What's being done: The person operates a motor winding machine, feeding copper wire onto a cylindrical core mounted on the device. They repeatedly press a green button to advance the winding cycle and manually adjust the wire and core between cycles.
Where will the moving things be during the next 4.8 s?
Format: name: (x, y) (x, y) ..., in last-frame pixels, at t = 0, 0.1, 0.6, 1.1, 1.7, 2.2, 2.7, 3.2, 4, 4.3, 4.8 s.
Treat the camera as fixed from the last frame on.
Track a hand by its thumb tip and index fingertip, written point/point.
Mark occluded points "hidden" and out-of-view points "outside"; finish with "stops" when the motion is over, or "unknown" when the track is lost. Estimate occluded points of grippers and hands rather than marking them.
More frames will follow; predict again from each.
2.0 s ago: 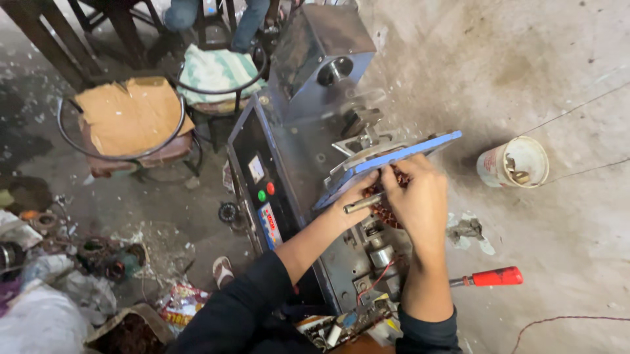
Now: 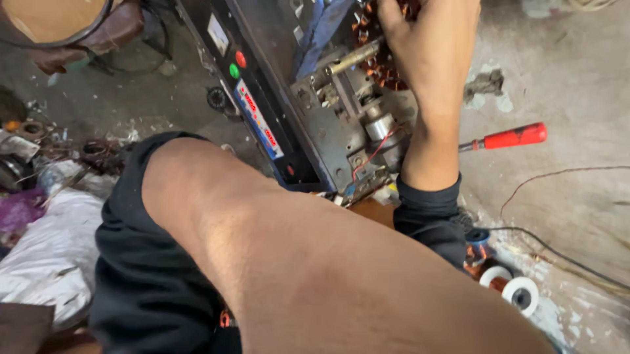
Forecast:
copper-wound stator core with metal shaft: (392, 44) (388, 45) (390, 43) (387, 38) (392, 46) (392, 45) (398, 43) (400, 38) stops
left hand: (469, 329)/(483, 308) (471, 319)/(488, 301) (474, 308)/(491, 293) (446, 317)/(467, 302) (414, 303)/(439, 289) (318, 144)/(331, 133) (373, 6)/outside (378, 27)/(389, 14) (380, 21)/(390, 15) (379, 5)/outside (371, 28)/(384, 23)
right hand: outside outside outside outside (395, 1)/outside outside outside stops

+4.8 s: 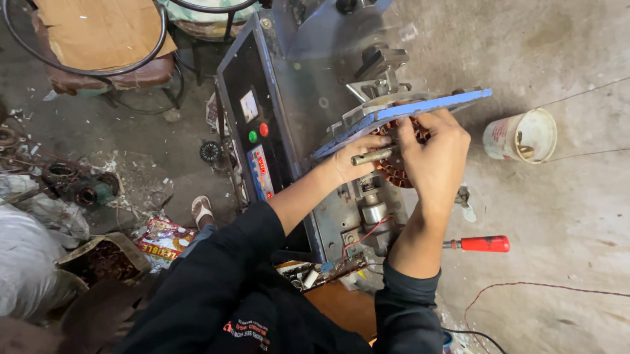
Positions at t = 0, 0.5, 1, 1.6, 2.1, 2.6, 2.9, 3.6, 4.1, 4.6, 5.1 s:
left hand: (377, 139)/(387, 137) (384, 127)/(390, 123) (385, 126)/(392, 121) (382, 126)/(391, 121) (382, 135)/(390, 126) (383, 128)/(391, 122) (382, 127)/(389, 121) (383, 121)/(392, 115) (379, 123)/(387, 117) (380, 122)/(390, 119) (378, 122)/(394, 120)

